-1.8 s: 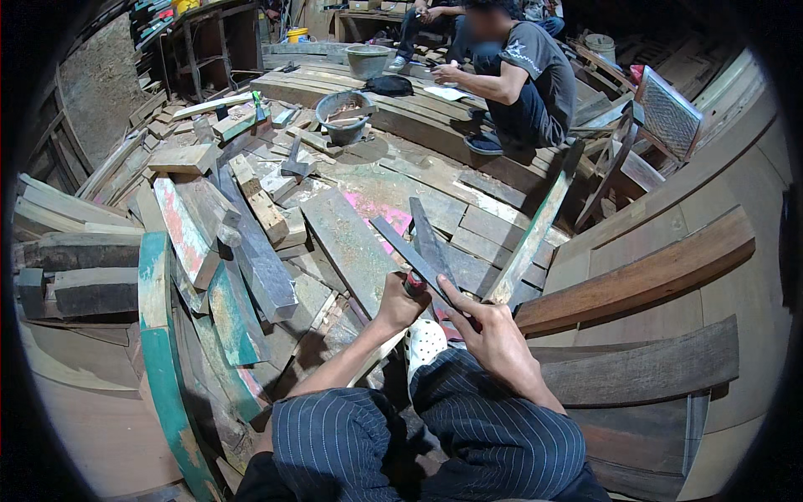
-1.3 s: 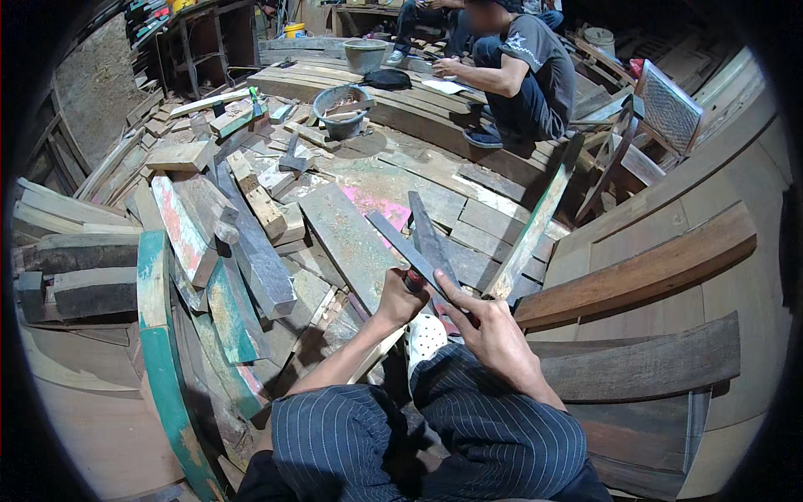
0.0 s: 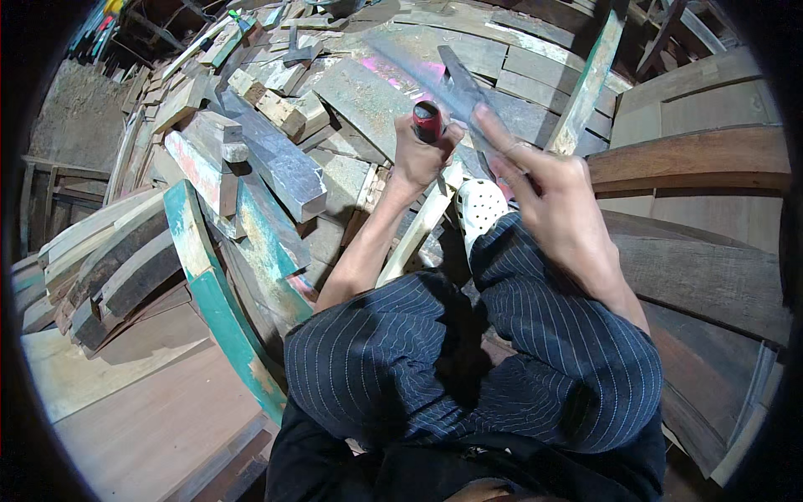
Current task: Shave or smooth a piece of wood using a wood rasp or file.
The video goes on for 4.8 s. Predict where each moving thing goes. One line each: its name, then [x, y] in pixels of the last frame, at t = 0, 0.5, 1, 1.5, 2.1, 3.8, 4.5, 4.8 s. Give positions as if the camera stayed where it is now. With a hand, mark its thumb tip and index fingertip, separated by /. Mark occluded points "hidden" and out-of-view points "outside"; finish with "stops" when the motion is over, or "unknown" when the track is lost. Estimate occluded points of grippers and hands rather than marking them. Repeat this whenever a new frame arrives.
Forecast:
flat metal file with red and black handle: [452, 100] [445, 125] [463, 119] [536, 167] [519, 167] [533, 178] [524, 149] [525, 184]
red-handled chisel: [428, 124] [422, 133] [432, 128] [407, 126] [387, 124] [393, 147] [392, 149] [399, 147]
pale notched wooden board: [420, 230] [420, 230] [420, 230] [420, 230] [420, 230] [408, 242] [415, 228] [415, 228]
left hand: [459, 127]/[447, 140] [454, 128]/[448, 136] [466, 137]/[452, 148] [428, 102]/[423, 125] [391, 88]/[385, 107] [420, 125]/[408, 141] [413, 130]/[402, 145] [422, 129]/[410, 143]
right hand: [505, 163]/[490, 109] [492, 178]/[473, 141] [503, 167]/[491, 128] [538, 193]/[545, 193] [515, 188]/[523, 177] [441, 196]/[438, 172] [503, 176]/[513, 167] [524, 232]/[534, 229]

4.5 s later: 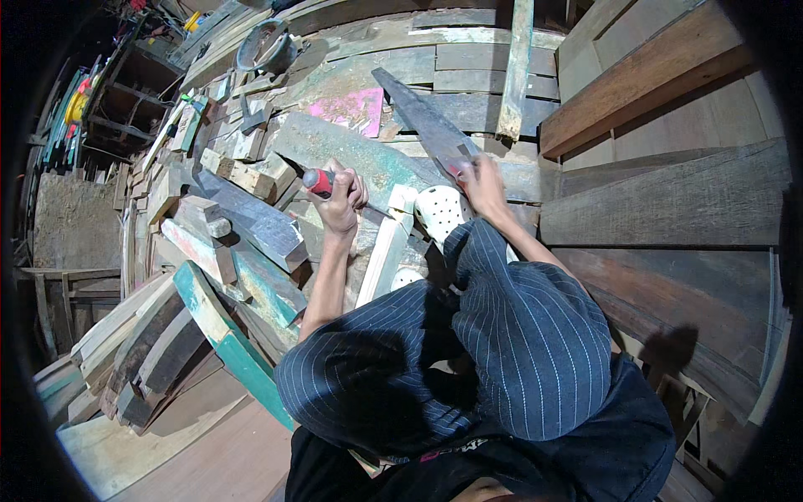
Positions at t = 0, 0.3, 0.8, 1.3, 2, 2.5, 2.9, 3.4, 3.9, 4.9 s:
flat metal file with red and black handle: [459, 143] [485, 172] [411, 115] [250, 186] [290, 188] [298, 185] [271, 194] [283, 200] [298, 178] [268, 207]
red-handled chisel: [334, 190] [337, 186] [357, 170] [348, 178] [349, 175] [349, 175] [344, 176] [343, 177] [345, 171] [353, 178]
left hand: [346, 167]/[342, 183] [351, 164]/[347, 179] [373, 161]/[364, 175] [371, 164]/[367, 174] [376, 164]/[371, 178] [373, 163]/[369, 174] [372, 164]/[367, 177] [373, 167]/[367, 178] [372, 161]/[368, 172] [376, 171]/[370, 172]
right hand: [459, 173]/[468, 161] [504, 218]/[514, 211] [458, 146]/[455, 119] [387, 177]/[332, 151] [405, 179]/[365, 162] [401, 177]/[365, 161] [384, 158]/[332, 141] [387, 175]/[348, 152] [400, 174]/[366, 149] [384, 190]/[359, 163]

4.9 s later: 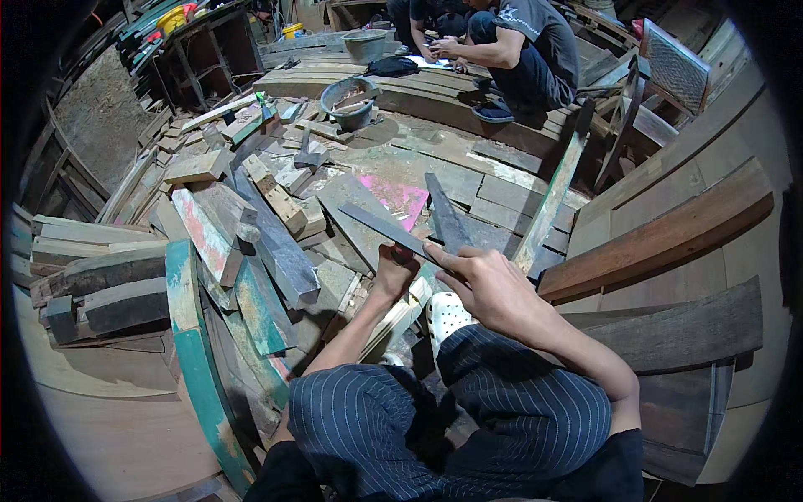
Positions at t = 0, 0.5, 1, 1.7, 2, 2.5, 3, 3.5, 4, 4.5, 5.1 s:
flat metal file with red and black handle: [412, 243] [415, 238] [416, 245] [429, 215] [420, 246] [430, 244] [427, 244] [441, 205] [437, 201] [435, 209] [421, 245]
red-handled chisel: [400, 256] [405, 257] [415, 262] [421, 257] [423, 260] [427, 259] [426, 257] [423, 256] [422, 256] [422, 256] [415, 260]
left hand: [421, 258]/[417, 258] [428, 256]/[421, 250] [434, 262]/[432, 265] [444, 256]/[432, 261] [442, 256]/[433, 263] [450, 261]/[443, 264] [447, 258]/[437, 262] [444, 259]/[434, 261] [444, 259]/[431, 265] [443, 259]/[429, 264] [439, 265]/[439, 266]
right hand: [450, 275]/[437, 247] [473, 274]/[438, 232] [455, 279]/[433, 246] [468, 257]/[449, 218] [468, 285]/[439, 244] [466, 274]/[447, 241] [463, 278]/[443, 244] [472, 254]/[460, 221] [471, 256]/[456, 220] [468, 259]/[453, 223] [461, 273]/[444, 245]

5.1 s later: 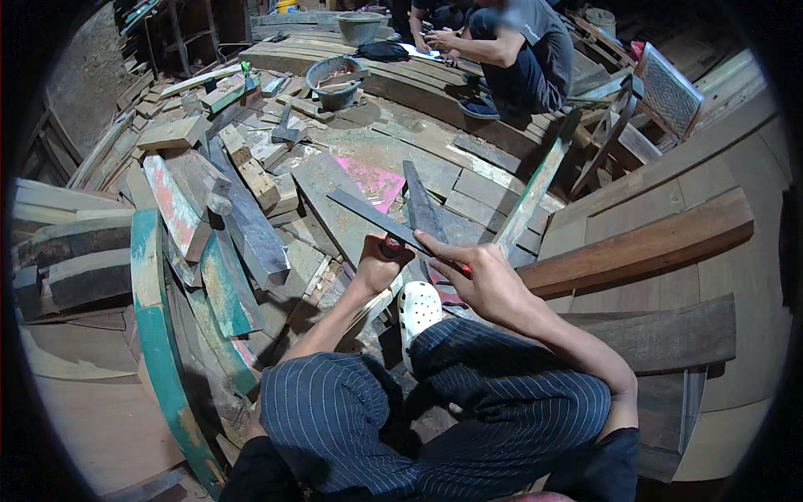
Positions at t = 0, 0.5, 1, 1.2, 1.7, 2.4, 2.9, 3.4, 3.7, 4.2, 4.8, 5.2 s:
flat metal file with red and black handle: [401, 232] [401, 234] [402, 232] [402, 235] [404, 231] [405, 232] [406, 233] [443, 205] [405, 230] [431, 344] [408, 275] [379, 265]
left hand: [414, 255]/[414, 255] [404, 254]/[404, 251] [412, 256]/[405, 253] [416, 256]/[411, 254] [420, 255]/[414, 253] [423, 254]/[412, 258] [420, 254]/[412, 255] [423, 255]/[408, 257] [420, 257]/[406, 259] [411, 255]/[392, 262] stops
right hand: [441, 265]/[426, 234] [437, 266]/[425, 239] [437, 263]/[426, 236] [440, 265]/[427, 237] [440, 264]/[427, 234] [442, 265]/[428, 235] [440, 266]/[429, 235] [452, 242]/[441, 216] [449, 271]/[437, 204] [457, 359]/[457, 341] [436, 315]/[438, 261] [423, 289]/[396, 252]

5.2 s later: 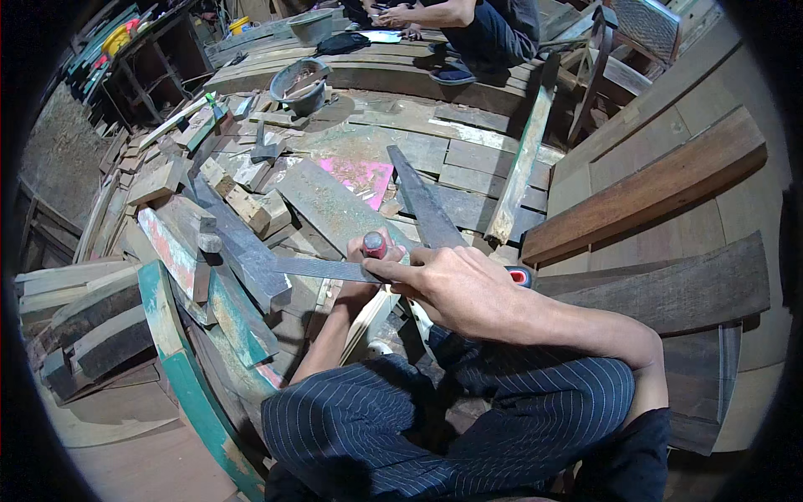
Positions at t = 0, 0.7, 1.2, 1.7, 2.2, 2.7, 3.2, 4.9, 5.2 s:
right hand: [411, 287]/[374, 254] [432, 285]/[396, 266] [425, 283]/[396, 267] [421, 282]/[397, 266] [417, 288]/[393, 267] [427, 286]/[396, 267] [426, 286]/[394, 267] [425, 290]/[390, 269] [426, 288]/[383, 262]

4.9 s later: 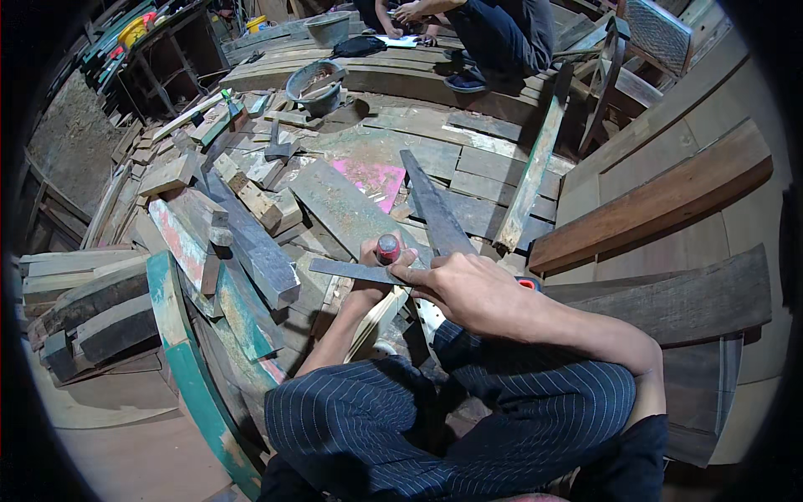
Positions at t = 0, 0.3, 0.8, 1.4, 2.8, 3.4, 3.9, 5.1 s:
flat metal file with red and black handle: [383, 275] [373, 269] [386, 211] [396, 227] [393, 224] [394, 210] [427, 182] [440, 230]
red-handled chisel: [388, 250] [391, 246] [395, 246] [392, 242] [385, 243] [373, 250] [348, 236] [343, 239]
left hand: [412, 253]/[395, 262] [415, 248]/[396, 257] [422, 250]/[416, 248] [418, 244]/[409, 251] [411, 246]/[405, 245] [394, 247]/[378, 256] [374, 232]/[365, 245] [362, 226]/[356, 241]
right hand: [434, 288]/[400, 266] [435, 286]/[394, 259] [430, 255]/[407, 220] [434, 255]/[415, 223] [438, 254]/[416, 222] [437, 246]/[417, 211] [457, 217]/[449, 190] [436, 256]/[447, 237]

